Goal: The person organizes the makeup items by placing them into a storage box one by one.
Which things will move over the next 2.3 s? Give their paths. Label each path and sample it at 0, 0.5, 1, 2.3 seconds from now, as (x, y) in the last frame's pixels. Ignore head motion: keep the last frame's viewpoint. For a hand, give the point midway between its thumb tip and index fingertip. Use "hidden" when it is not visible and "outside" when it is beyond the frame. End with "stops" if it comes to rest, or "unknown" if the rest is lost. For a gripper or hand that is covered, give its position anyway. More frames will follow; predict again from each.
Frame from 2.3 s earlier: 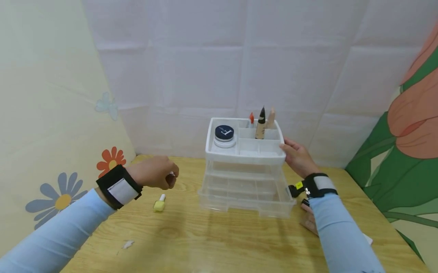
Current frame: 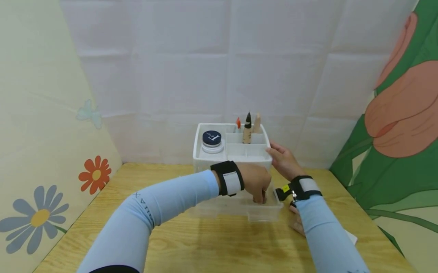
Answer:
left hand: (267, 199) (270, 199) (269, 197) (200, 167)

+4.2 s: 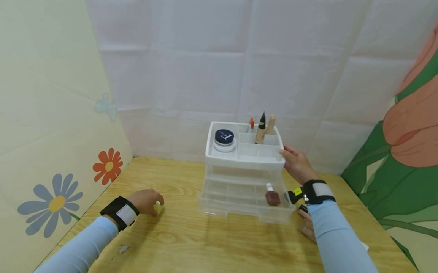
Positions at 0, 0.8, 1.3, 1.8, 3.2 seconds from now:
yellow nail polish bottle: (157, 207) (159, 209) (159, 207) (164, 194) (225, 179)
left hand: (169, 213) (168, 215) (169, 211) (176, 200) (236, 184)

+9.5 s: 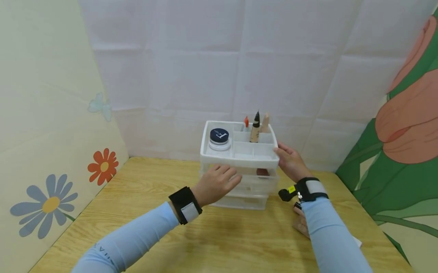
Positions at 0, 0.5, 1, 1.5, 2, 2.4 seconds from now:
left hand: (246, 176) (245, 171) (246, 168) (246, 169) (240, 170) (219, 144)

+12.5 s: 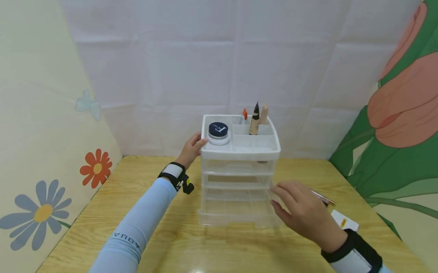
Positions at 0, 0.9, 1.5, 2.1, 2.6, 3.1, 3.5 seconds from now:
slim metallic pink makeup pencil: (321, 196) (321, 196) (315, 192) (315, 190) (315, 189) (320, 184) (324, 179)
right hand: (282, 196) (326, 185) (326, 191) stops

